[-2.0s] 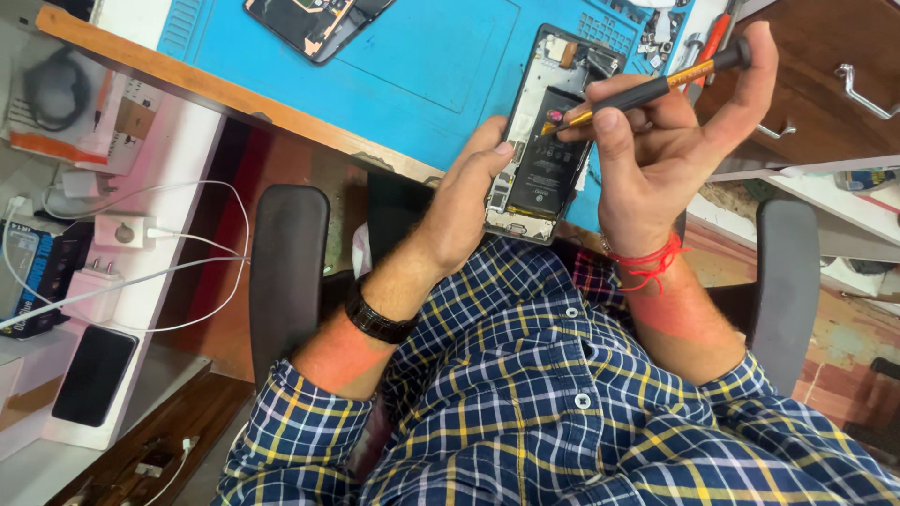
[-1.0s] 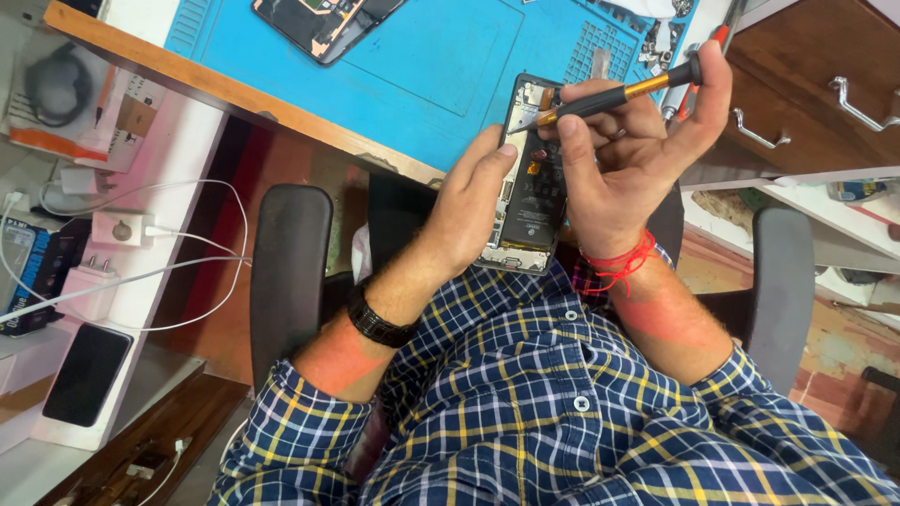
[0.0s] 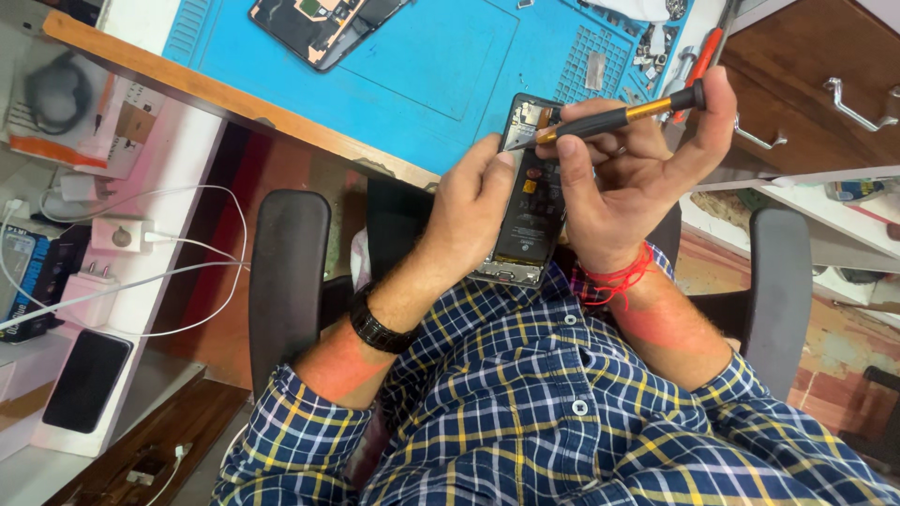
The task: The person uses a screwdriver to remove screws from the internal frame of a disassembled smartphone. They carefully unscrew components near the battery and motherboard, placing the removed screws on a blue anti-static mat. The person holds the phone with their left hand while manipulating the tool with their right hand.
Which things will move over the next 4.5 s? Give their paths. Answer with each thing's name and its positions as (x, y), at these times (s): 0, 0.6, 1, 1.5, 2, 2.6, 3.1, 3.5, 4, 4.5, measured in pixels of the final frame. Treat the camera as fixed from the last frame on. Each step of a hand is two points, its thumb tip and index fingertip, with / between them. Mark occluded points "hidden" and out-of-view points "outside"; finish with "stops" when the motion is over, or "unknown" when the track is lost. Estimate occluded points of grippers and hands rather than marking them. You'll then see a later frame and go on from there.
black and gold precision screwdriver: (607, 119) (601, 118) (600, 117) (601, 114) (598, 114) (591, 124) (539, 142) (543, 133) (549, 135) (559, 135)
right hand: (565, 136)/(711, 95) (561, 135)/(699, 90) (560, 133)/(698, 91) (564, 130)/(700, 85) (561, 131)/(697, 87) (553, 145)/(682, 101) (533, 141)/(574, 113) (531, 150)/(591, 98) (529, 146)/(604, 96) (531, 150)/(617, 93)

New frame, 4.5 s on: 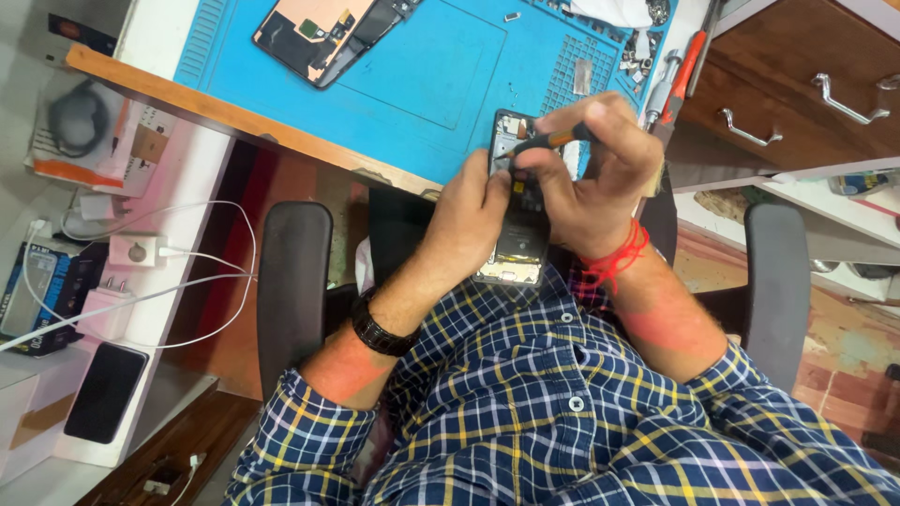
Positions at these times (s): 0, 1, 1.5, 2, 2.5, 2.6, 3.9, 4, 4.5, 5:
opened smartphone with exposed battery: (520, 198) (496, 181) (454, 144) (455, 145) (456, 144) (454, 144) (473, 139) stops
black and gold precision screwdriver: (544, 142) (619, 36) (561, 57) (570, 30) (562, 31) (562, 30) (540, 108) stops
left hand: (504, 172)/(501, 167) (463, 145)/(493, 141) (368, 117)/(443, 91) (377, 116)/(460, 97) (380, 115)/(466, 101) (379, 113)/(465, 100) (391, 113)/(469, 97) stops
right hand: (520, 157)/(594, 100) (584, 56)/(594, 29) (551, 78)/(544, 55) (559, 30)/outside (547, 36)/outside (548, 34)/outside (516, 124)/(596, 57) (513, 124)/(593, 60) stops

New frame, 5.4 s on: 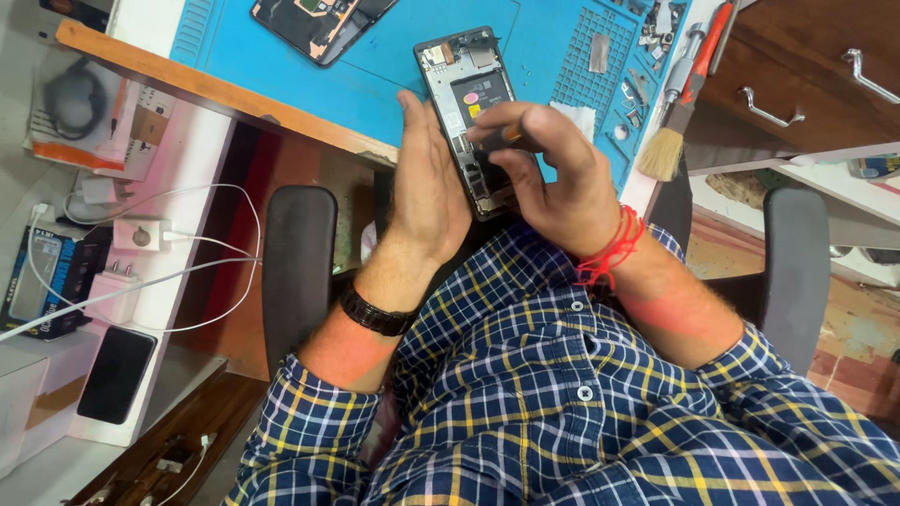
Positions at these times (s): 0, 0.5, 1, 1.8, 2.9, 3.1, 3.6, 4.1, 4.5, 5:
opened smartphone with exposed battery: (472, 119) (474, 124) (476, 124) (492, 121) (482, 118) (480, 120) stops
black and gold precision screwdriver: (503, 136) (510, 125) (517, 118) (590, 79) (557, 97) (540, 117) (525, 133) (522, 134) (505, 141) (506, 138)
left hand: (397, 97)/(472, 72) (393, 97)/(470, 72) (394, 99)/(470, 75) (479, 148)/(499, 95) (453, 132)/(486, 99) (445, 124)/(482, 96) (439, 122)/(481, 102) stops
right hand: (503, 150)/(537, 102) (514, 135)/(555, 80) (522, 129)/(577, 69) (586, 95)/(695, 16) (519, 128)/(642, 44) (509, 146)/(614, 67) (509, 151)/(586, 99) (508, 151)/(583, 99) (504, 153)/(546, 106) (502, 152)/(545, 101)

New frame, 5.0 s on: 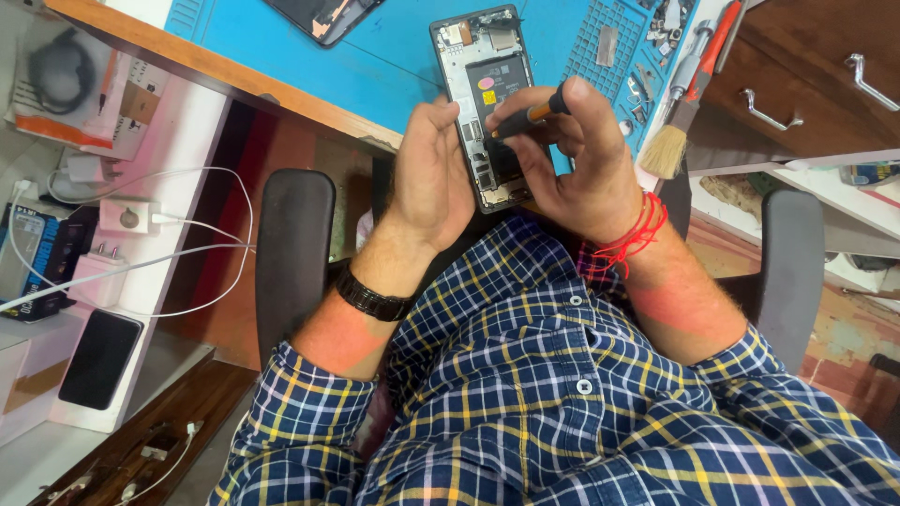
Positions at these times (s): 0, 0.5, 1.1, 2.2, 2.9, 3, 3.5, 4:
opened smartphone with exposed battery: (488, 108) (486, 110) (484, 110) (487, 121) (450, 180) (458, 166) (571, 69) (560, 75)
black and gold precision screwdriver: (523, 121) (517, 120) (518, 126) (535, 115) (615, 55) (628, 46) (670, 14) (650, 15)
left hand: (444, 103)/(488, 87) (444, 102)/(490, 86) (444, 103)/(496, 82) (445, 108)/(498, 91) (415, 182)/(455, 162) (428, 164)/(465, 142) (527, 45)/(582, 24) (516, 50)/(571, 31)
right hand: (515, 137)/(573, 81) (504, 142)/(560, 78) (511, 134)/(560, 97) (519, 147)/(572, 92) (487, 199)/(518, 139) (505, 187)/(526, 132) outside outside

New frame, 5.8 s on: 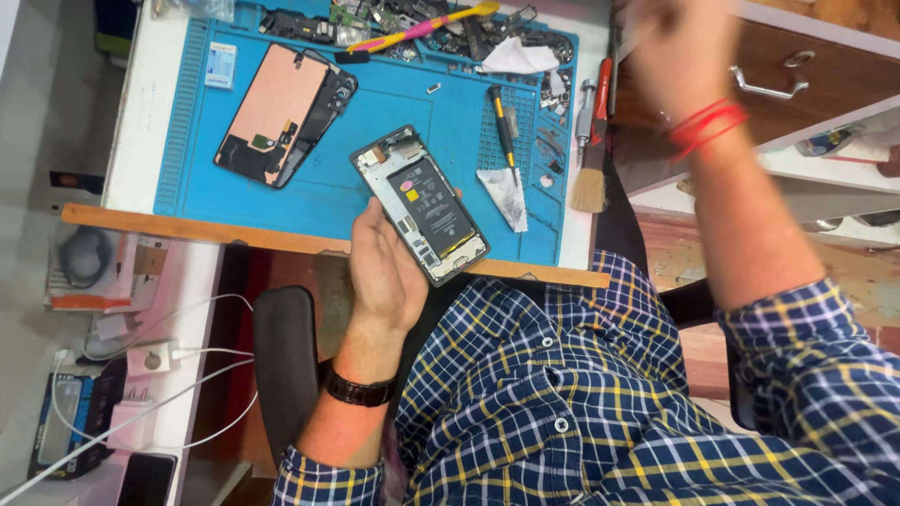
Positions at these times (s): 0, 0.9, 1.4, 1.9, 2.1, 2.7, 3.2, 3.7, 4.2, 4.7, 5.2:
black and gold precision screwdriver: (503, 134) (503, 134) (503, 134) (503, 134) (503, 134) (503, 134) (503, 134) (503, 134) (506, 105) (477, 133) (469, 139)
left hand: (373, 199)/(422, 172) (378, 199)/(433, 177) stops
right hand: (615, 59)/(591, 47) (463, 149)/(472, 141) (485, 136)/(485, 140) (493, 148)/(492, 147) (479, 158)/(481, 152) (462, 168)/(460, 157) (468, 150)/(458, 137) (494, 140)/(510, 127) (503, 129)/(511, 98) (480, 149)/(542, 78) (479, 153)/(535, 83)

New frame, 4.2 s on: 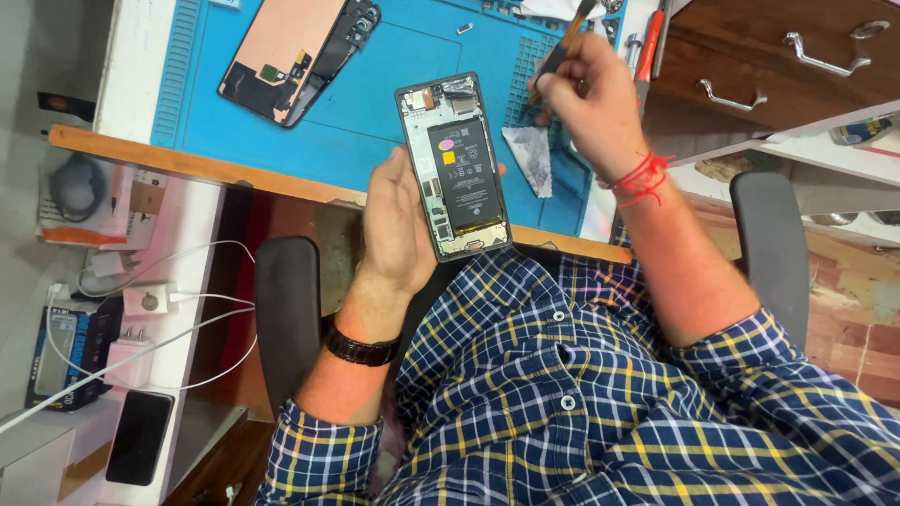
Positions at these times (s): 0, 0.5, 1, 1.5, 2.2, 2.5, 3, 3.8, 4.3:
black and gold precision screwdriver: (560, 51) (541, 76) (509, 92) (501, 97) (514, 77) (522, 72) (510, 73) (501, 77) (434, 119)
right hand: (542, 83)/(556, 48) (521, 101)/(617, 17) (519, 106)/(608, 22) (517, 108)/(608, 26) (531, 88)/(633, 26) (533, 81)/(641, 24) (529, 83)/(637, 25) (530, 83)/(637, 23) (515, 100)/(602, 35)

